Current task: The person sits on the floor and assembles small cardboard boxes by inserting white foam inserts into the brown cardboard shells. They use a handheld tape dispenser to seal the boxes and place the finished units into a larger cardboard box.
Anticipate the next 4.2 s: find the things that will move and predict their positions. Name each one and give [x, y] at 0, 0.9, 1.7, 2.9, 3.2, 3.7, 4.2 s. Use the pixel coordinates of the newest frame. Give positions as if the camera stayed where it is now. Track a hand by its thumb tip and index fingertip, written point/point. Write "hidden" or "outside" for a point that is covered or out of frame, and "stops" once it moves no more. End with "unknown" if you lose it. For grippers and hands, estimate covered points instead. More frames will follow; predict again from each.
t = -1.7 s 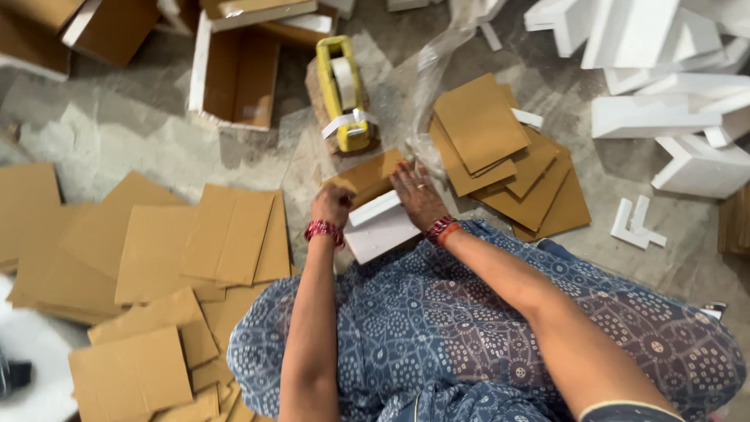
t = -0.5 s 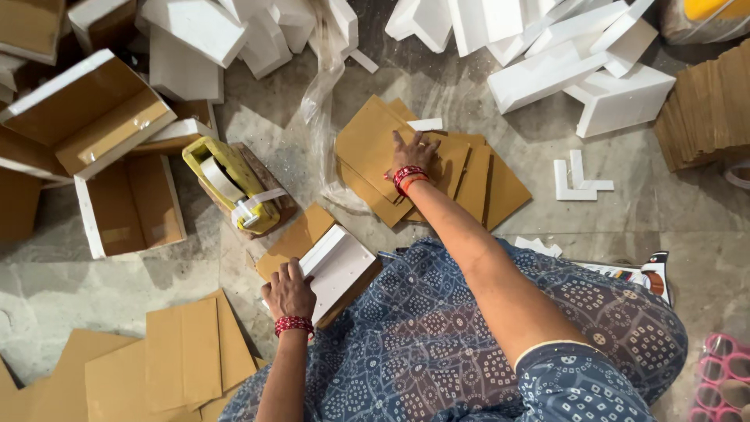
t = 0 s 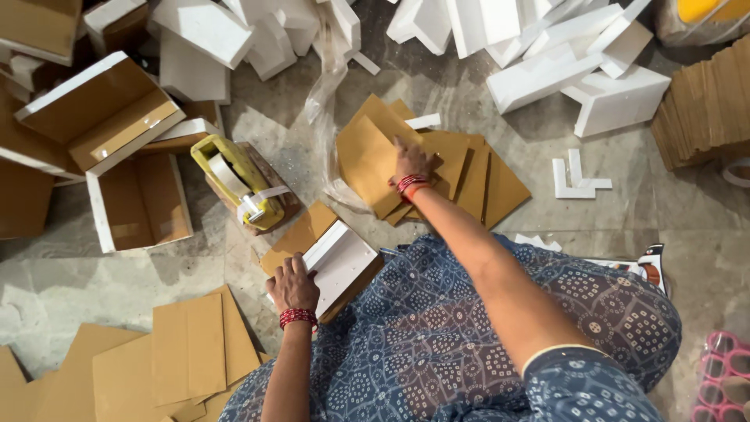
white L-shaped foam insert: [335, 264] [317, 249] [313, 251] [302, 257] [289, 257] [275, 268] [268, 271]
brown cardboard inner liner sheet: [373, 155] [329, 289] [337, 279] [328, 275] [313, 275] [310, 276] [306, 272]
left hand: [311, 272]/[298, 255] [315, 266]/[301, 252] [296, 279]/[289, 258] [294, 281]/[270, 268] [269, 284]/[255, 273] [282, 268]/[276, 250] [285, 268]/[277, 247]
right hand: [390, 180]/[396, 143] [325, 263]/[319, 261] [323, 252]/[314, 247] [332, 248]/[311, 228] [322, 249]/[303, 234] [312, 245]/[287, 230] [255, 190]/[271, 189]

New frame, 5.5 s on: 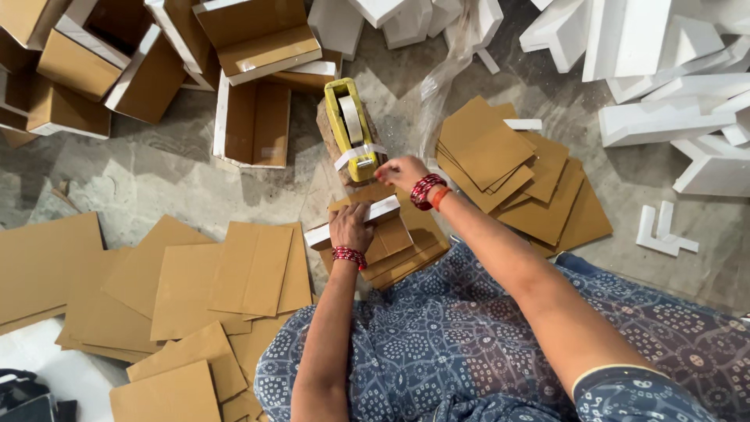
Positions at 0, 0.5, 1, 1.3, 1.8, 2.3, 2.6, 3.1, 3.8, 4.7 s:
white L-shaped foam insert: [353, 222] [356, 221] [351, 220] [370, 209] [401, 202] [414, 197] [421, 201] [421, 200] [424, 201] [396, 178]
brown cardboard inner liner sheet: [377, 240] [379, 239] [376, 240] [383, 234] [407, 229] [428, 221] [435, 223] [416, 232] [413, 237] [405, 216]
left hand: [372, 225]/[371, 205] [377, 224]/[373, 205] [376, 222]/[370, 205] [363, 220]/[362, 202] [379, 220]/[367, 202] [383, 220]/[376, 201] [385, 224]/[386, 200] [393, 220]/[386, 203] [389, 218]/[375, 207] [383, 212]/[369, 206]
right hand: [382, 174]/[382, 175] [394, 206]/[399, 205] [384, 191]/[381, 183] [402, 199]/[395, 194] [370, 151]/[378, 145] [389, 225]/[390, 227] [393, 228]/[392, 228] [402, 214]/[405, 218] [386, 200]/[393, 198] [410, 197]/[421, 178]

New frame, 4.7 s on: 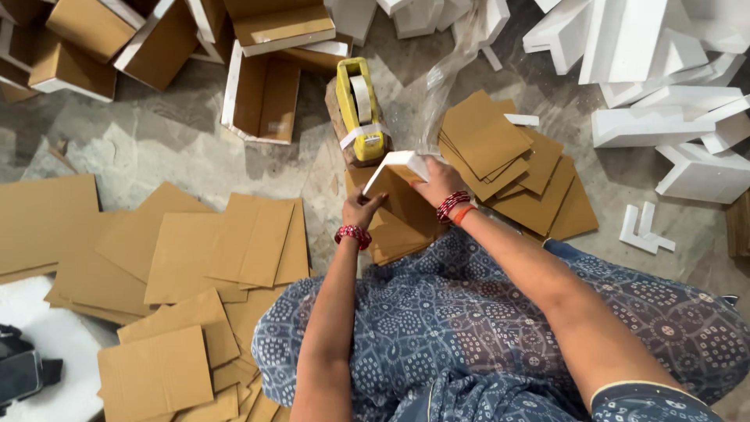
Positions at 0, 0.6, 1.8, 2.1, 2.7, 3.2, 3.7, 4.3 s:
white L-shaped foam insert: [398, 163] [354, 201] [354, 204] [357, 205] [356, 210] [377, 197] [408, 192] [419, 182]
brown cardboard inner liner sheet: [404, 202] [376, 220] [378, 223] [381, 223] [379, 229] [387, 223] [410, 220] [433, 206]
left hand: [384, 196]/[370, 190] [371, 201]/[374, 181] [375, 208]/[380, 187] [376, 208]/[379, 188] [380, 208]/[377, 193] [358, 210]/[357, 198] [382, 207]/[374, 188] [383, 200]/[380, 180]
right hand: [411, 183]/[424, 166] [385, 141]/[391, 140] [403, 183]/[403, 181] [375, 161]/[376, 166] [381, 185]/[383, 181] [410, 186]/[405, 184] [372, 138]/[379, 139] [392, 210]/[391, 212]

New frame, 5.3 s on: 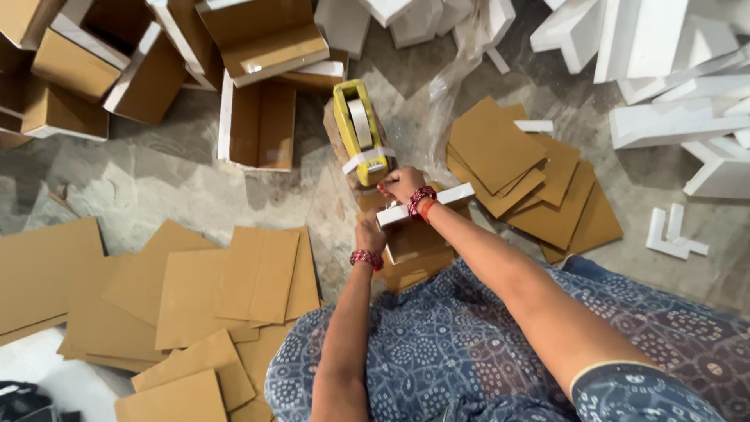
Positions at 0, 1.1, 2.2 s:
white L-shaped foam insert: [427, 204] [430, 234] hidden
brown cardboard inner liner sheet: [420, 238] [449, 268] hidden
white L-shaped foam insert: [387, 9] [387, 9] outside
left hand: [396, 227]/[386, 214] [379, 260]/[380, 240] [362, 244]/[334, 217]
right hand: [380, 188]/[380, 192] [415, 216]/[414, 213] [397, 9]/[406, 10]

